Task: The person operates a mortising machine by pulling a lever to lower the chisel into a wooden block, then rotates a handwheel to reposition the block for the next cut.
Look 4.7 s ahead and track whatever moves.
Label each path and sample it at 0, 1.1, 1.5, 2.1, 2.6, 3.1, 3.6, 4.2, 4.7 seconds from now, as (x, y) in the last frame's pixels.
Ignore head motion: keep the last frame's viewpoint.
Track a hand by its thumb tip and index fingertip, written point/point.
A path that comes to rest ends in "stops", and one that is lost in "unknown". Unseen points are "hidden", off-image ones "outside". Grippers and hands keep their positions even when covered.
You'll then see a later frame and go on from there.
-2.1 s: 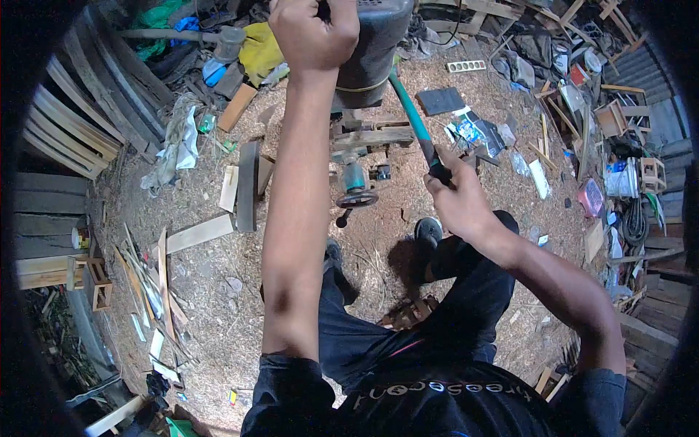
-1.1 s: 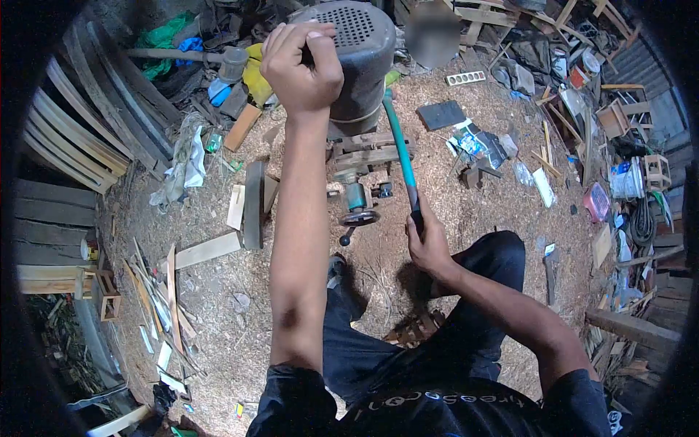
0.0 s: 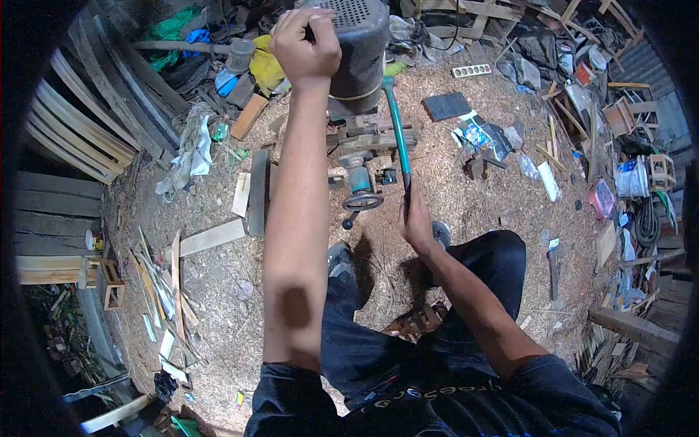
teal machine lever with black grip: (401, 146) (395, 138) (396, 136) outside outside outside (381, 1) stops
gray mortiser motor head: (354, 46) (350, 53) (350, 50) (343, 25) (339, 18) (343, 12) (332, 15) stops
left hand: (318, 14)/(330, 13) (314, 22)/(329, 19) (315, 18)/(326, 16) outside outside outside (341, 211)/(334, 206) (370, 218)/(366, 215) (352, 219)/(349, 210)
right hand: (405, 205)/(416, 179) (396, 199)/(408, 176) (400, 200)/(410, 175) outside outside (380, 1)/(387, 3) (377, 207)/(378, 175) (389, 213)/(376, 187) (398, 206)/(383, 184)

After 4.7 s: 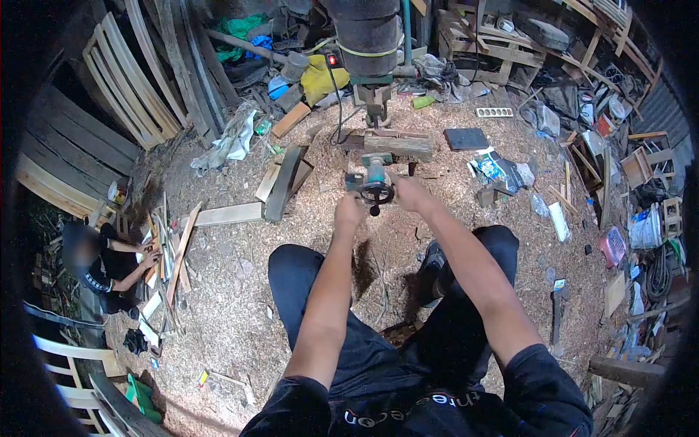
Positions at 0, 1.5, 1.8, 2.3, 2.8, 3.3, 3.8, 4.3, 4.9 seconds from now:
teal machine lever with black grip: (407, 27) (409, 15) (417, 50) (426, 92) (411, 87) (416, 110) (413, 95) (420, 123) (418, 146)
gray mortiser motor head: (367, 31) (381, 39) (381, 44) (379, 49) (376, 45) (380, 53) (379, 48) (383, 48) (387, 50)
left hand: (359, 202)/(358, 195) outside (363, 2)/(360, 1) (378, 22)/(356, 11) (395, 30)/(359, 9) (396, 36)/(362, 15) (394, 34)/(359, 14) (394, 35)/(358, 14) (398, 38)/(364, 20)
right hand: (401, 194)/(390, 173) outside (425, 3)/(412, 19) (407, 56)/(395, 84) (399, 65)/(408, 98) (422, 129)/(417, 152) (406, 100)/(414, 112) (412, 139)/(418, 150) (408, 179)/(415, 180)

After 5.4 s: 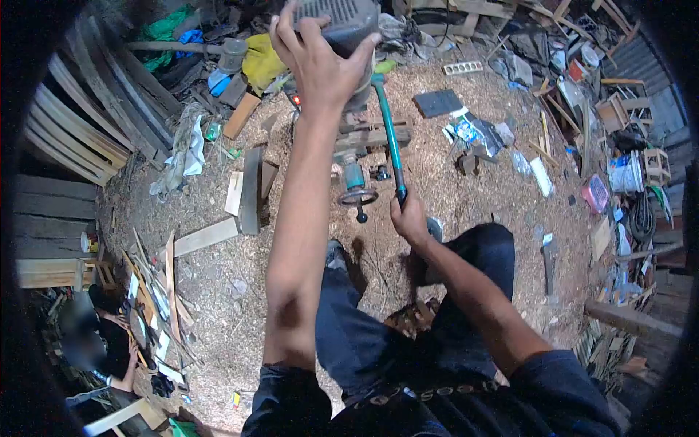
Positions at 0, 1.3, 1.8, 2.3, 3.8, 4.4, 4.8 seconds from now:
teal machine lever with black grip: (391, 138) (438, 103) outside outside (376, 14) stops
gray mortiser motor head: (345, 38) (338, 33) (335, 18) (333, 8) (324, 18) stops
left hand: (379, 42)/(325, 19) (368, 21)/outside outside outside (357, 219)/(345, 183) (369, 219)/(344, 186) (372, 217)/(343, 187)
right hand: (396, 198)/(403, 192) (405, 83)/(399, 91) outside outside (373, 205)/(372, 188) (381, 206)/(370, 186) (383, 203)/(370, 184)

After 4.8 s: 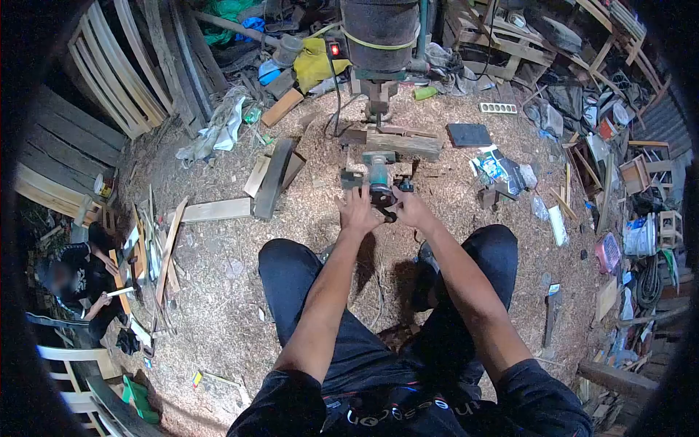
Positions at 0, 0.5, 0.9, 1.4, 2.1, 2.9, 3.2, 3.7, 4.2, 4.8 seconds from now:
teal machine lever with black grip: (423, 27) (423, 27) (423, 27) outside outside (456, 63) (442, 74) (433, 73) (430, 106) (421, 134)
gray mortiser motor head: (380, 28) (380, 28) (380, 28) (392, 19) (397, 27) (392, 35) (391, 37) (390, 36) (397, 55) (399, 48)
left hand: (385, 220)/(364, 183) (377, 209)/(359, 174) (355, 94)/(328, 71) outside outside outside outside outside outside outside
right hand: (399, 207)/(390, 186) (402, 195)/(401, 177) (438, 99)/(439, 88) outside outside (462, 38)/(456, 70) (457, 83)/(453, 111) (430, 72)/(438, 121) (432, 133)/(440, 138) (419, 179)/(429, 163)

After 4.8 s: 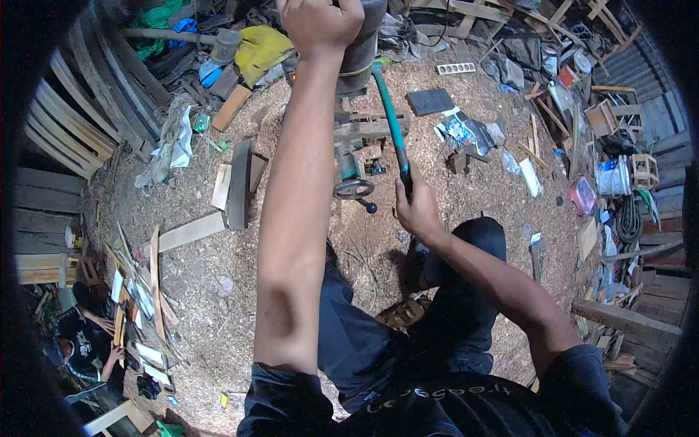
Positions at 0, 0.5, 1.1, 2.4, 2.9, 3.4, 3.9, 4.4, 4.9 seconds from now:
teal machine lever with black grip: (394, 129) (391, 128) (385, 126) outside outside outside outside outside outside
gray mortiser motor head: (356, 33) (357, 34) (355, 36) outside outside outside outside outside outside
right hand: (400, 178)/(407, 157) (396, 189)/(407, 165) (387, 192)/(400, 173) outside outside outside outside unknown

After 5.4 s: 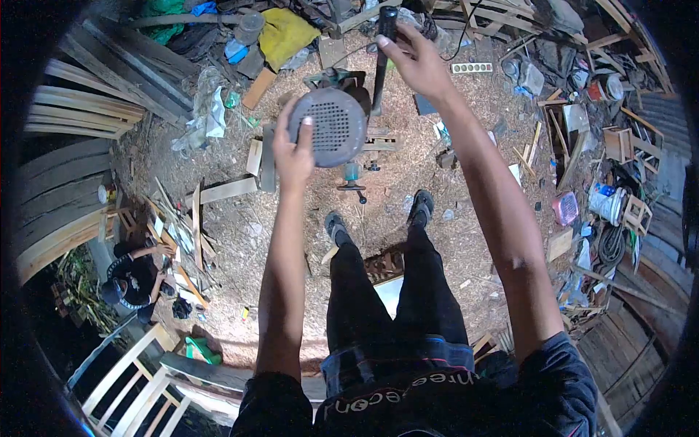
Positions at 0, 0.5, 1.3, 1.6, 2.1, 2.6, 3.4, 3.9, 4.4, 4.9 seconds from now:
teal machine lever with black grip: (382, 60) (384, 42) (382, 137) (378, 137) (362, 172) (366, 169) (375, 175) (376, 152) (374, 192) (376, 123)
gray mortiser motor head: (330, 126) (341, 121) (338, 139) (339, 138) (341, 172) (340, 162) (344, 159) (346, 158) (344, 150) (342, 158)
left hand: (310, 118)/(297, 100) (325, 113)/(310, 91) (329, 125)/(313, 102) (330, 125)/(313, 102) (341, 145)/(328, 130) (329, 138)/(321, 125) (328, 139)/(323, 128) (330, 137)/(327, 129) (328, 134)/(321, 119) (320, 134)/(315, 124)
right hand: (381, 42)/(389, 27) outside (395, 96)/(377, 124) (385, 98)/(378, 126) (389, 146)/(376, 145) (388, 149)/(374, 144) (369, 209)/(383, 193) (371, 193)/(379, 183) (367, 216)/(371, 205) (384, 82)/(384, 60)

